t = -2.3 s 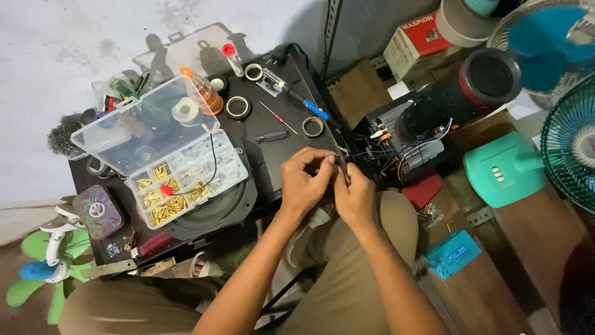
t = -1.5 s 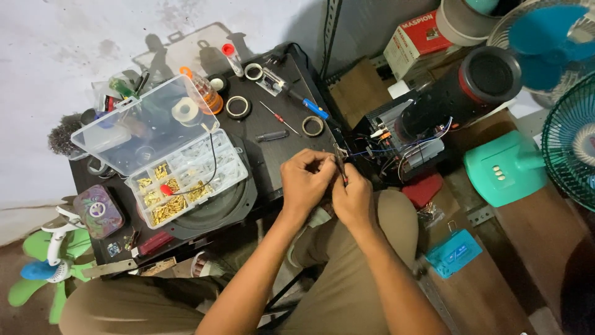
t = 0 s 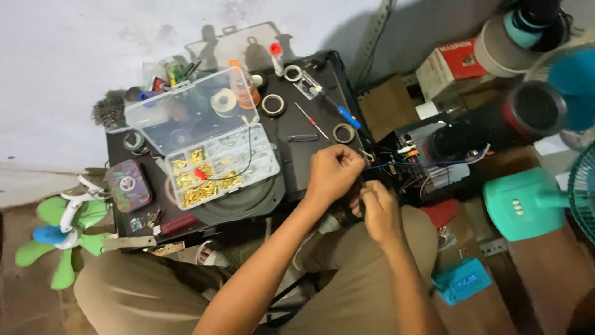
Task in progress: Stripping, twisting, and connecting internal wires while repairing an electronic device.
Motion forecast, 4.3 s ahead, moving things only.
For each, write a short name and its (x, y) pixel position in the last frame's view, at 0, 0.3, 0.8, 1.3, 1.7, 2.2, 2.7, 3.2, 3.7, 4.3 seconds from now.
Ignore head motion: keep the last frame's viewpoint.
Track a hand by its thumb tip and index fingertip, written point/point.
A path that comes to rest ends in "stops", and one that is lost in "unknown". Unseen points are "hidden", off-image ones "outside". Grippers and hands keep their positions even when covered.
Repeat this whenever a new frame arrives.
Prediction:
needle-nose pliers: (360, 188) (339, 182) (302, 173) stops
thin blue wire: (389, 164) (385, 162) (390, 164) (397, 164) (396, 165) (398, 164) (399, 165) (397, 164) (376, 159) (378, 169)
left hand: (352, 163)/(358, 166) (355, 159)/(356, 161) (359, 157)/(359, 160) (355, 156)/(359, 158) (356, 157)/(360, 159) (357, 156)/(361, 157) (360, 163)/(367, 161) (355, 158)/(359, 158) (352, 160)/(356, 161) (369, 177)/(365, 177)
right hand: (364, 189)/(358, 195) (343, 199)/(345, 204) (338, 185)/(336, 194) (377, 166)/(372, 162) (376, 164)/(373, 164) (375, 170)/(375, 162) (375, 165)/(378, 161) (368, 170)/(375, 164) (380, 163)/(383, 158) (380, 158)/(381, 153)

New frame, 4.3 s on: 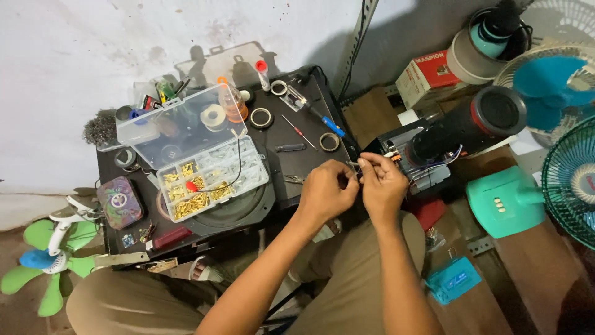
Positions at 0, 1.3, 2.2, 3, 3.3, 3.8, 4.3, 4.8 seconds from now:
left hand: (352, 179)/(348, 179) (349, 161)/(347, 158) (347, 158)/(346, 155) (350, 159)/(348, 157) (349, 158)/(347, 155) (352, 164)/(345, 159) stops

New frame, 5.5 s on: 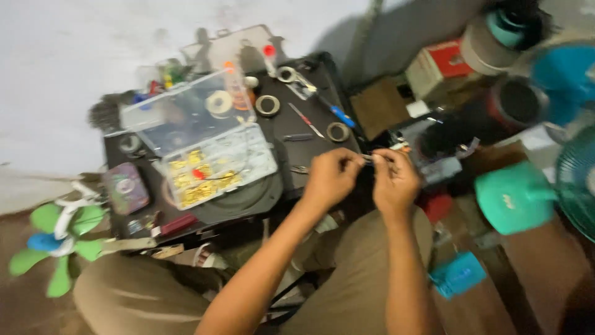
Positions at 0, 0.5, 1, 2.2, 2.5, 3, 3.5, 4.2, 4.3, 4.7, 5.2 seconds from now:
thin blue wire: (369, 160) (375, 161) (374, 160) (373, 158) (373, 158) (372, 158) (372, 159) (360, 168) stops
small brass crimp terminal: hidden hidden hidden hidden hidden hidden (177, 164) (327, 178) (342, 174) (355, 171) (357, 172)
left hand: (357, 164)/(359, 164) (300, 197)/(300, 187) (179, 161)/(177, 162) (171, 162)/(173, 161) (170, 164)/(170, 164) (170, 168)/(172, 163) (168, 163)/(178, 158) (312, 180)/(318, 171) (328, 177)/(334, 166) (345, 173)/(348, 158) (347, 174)/(350, 158)
right hand: (374, 155)/(374, 155) (383, 160)/(382, 156) (382, 158)/(382, 155) (380, 157)/(380, 153) (379, 158)/(379, 155) (379, 158)/(380, 154) (379, 158)/(379, 155) (365, 164)/(364, 163) (367, 165)/(365, 164) (368, 166)/(365, 165) (366, 169)/(362, 169)

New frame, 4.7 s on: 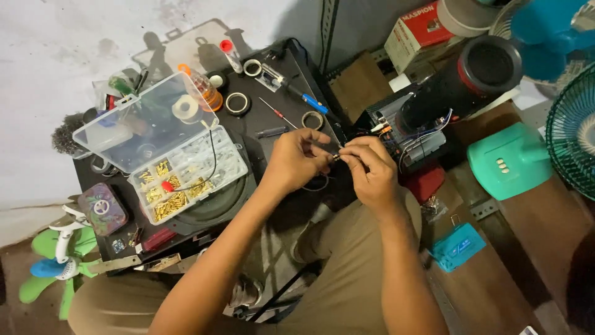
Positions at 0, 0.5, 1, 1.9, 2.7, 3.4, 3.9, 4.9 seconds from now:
needle-nose pliers: (272, 172) (272, 172) (272, 172) (272, 172) (272, 172) (272, 172) (270, 168) (380, 162)
thin blue wire: (341, 154) (342, 155) (342, 153) (342, 154) (350, 151) (362, 149) (364, 147) (368, 145)
left hand: (324, 160)/(326, 144) (326, 162)/(328, 145) (329, 157)/(332, 144) (328, 157)/(331, 140) (330, 159)/(332, 138) (333, 151)/(336, 130) (330, 150)/(337, 128) (334, 153)/(335, 132)
right hand: (344, 150)/(341, 150) (343, 154)/(339, 154) (345, 152)/(342, 151) (346, 152)/(341, 149) (352, 151)/(352, 143) (308, 197)/(309, 175) (301, 178)/(311, 179) (367, 171)/(368, 165)

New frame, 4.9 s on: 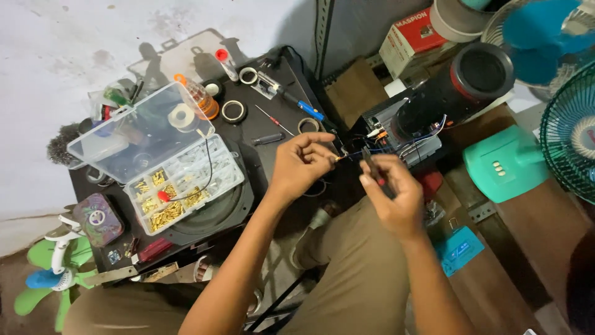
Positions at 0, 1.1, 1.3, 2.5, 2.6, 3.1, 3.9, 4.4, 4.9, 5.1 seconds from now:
needle-nose pliers: (373, 169) (349, 175) (348, 175) (348, 174) (348, 174) (350, 174) (350, 174) (349, 174) (352, 178) (352, 178)
left hand: (329, 161)/(330, 139) (327, 163)/(327, 142) (327, 163)/(327, 142) (330, 163)/(330, 142) (330, 163)/(331, 141) (330, 163)/(330, 136) (330, 163)/(330, 135) (329, 163)/(329, 136) (330, 163)/(338, 137) (333, 163)/(344, 140)
right hand: (361, 177)/(363, 172) (350, 181)/(350, 174) (348, 181)/(349, 175) (355, 179)/(348, 180) (354, 179)/(348, 179) (356, 181)/(351, 179) (355, 180)/(349, 181) (354, 181)/(347, 180) (362, 184)/(349, 187) (363, 183)/(351, 184)

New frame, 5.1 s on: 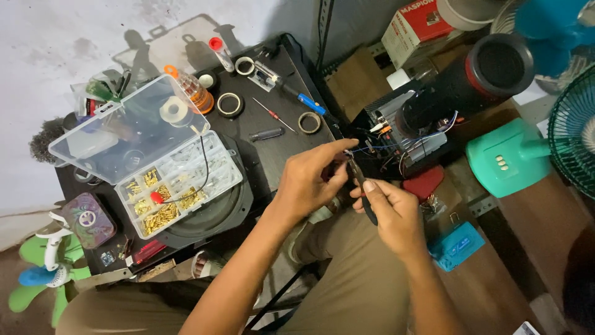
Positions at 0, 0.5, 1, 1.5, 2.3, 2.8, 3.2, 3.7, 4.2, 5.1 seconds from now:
left hand: (340, 164)/(353, 141) (342, 163)/(353, 146) (339, 162)/(350, 145) (337, 162)/(344, 142) (339, 161)/(343, 137) (339, 163)/(339, 136) (339, 162)/(338, 134) (339, 163)/(341, 136) (339, 164)/(341, 141) (334, 164)/(343, 164)
right hand: (370, 184)/(357, 185) (372, 183)/(355, 196) (369, 183)/(352, 197) (367, 181)/(350, 187) (365, 180)/(354, 182) (369, 182)/(356, 182) (366, 182)/(354, 180) (360, 176)/(352, 193) (358, 172)/(357, 195) (353, 172)/(354, 185)

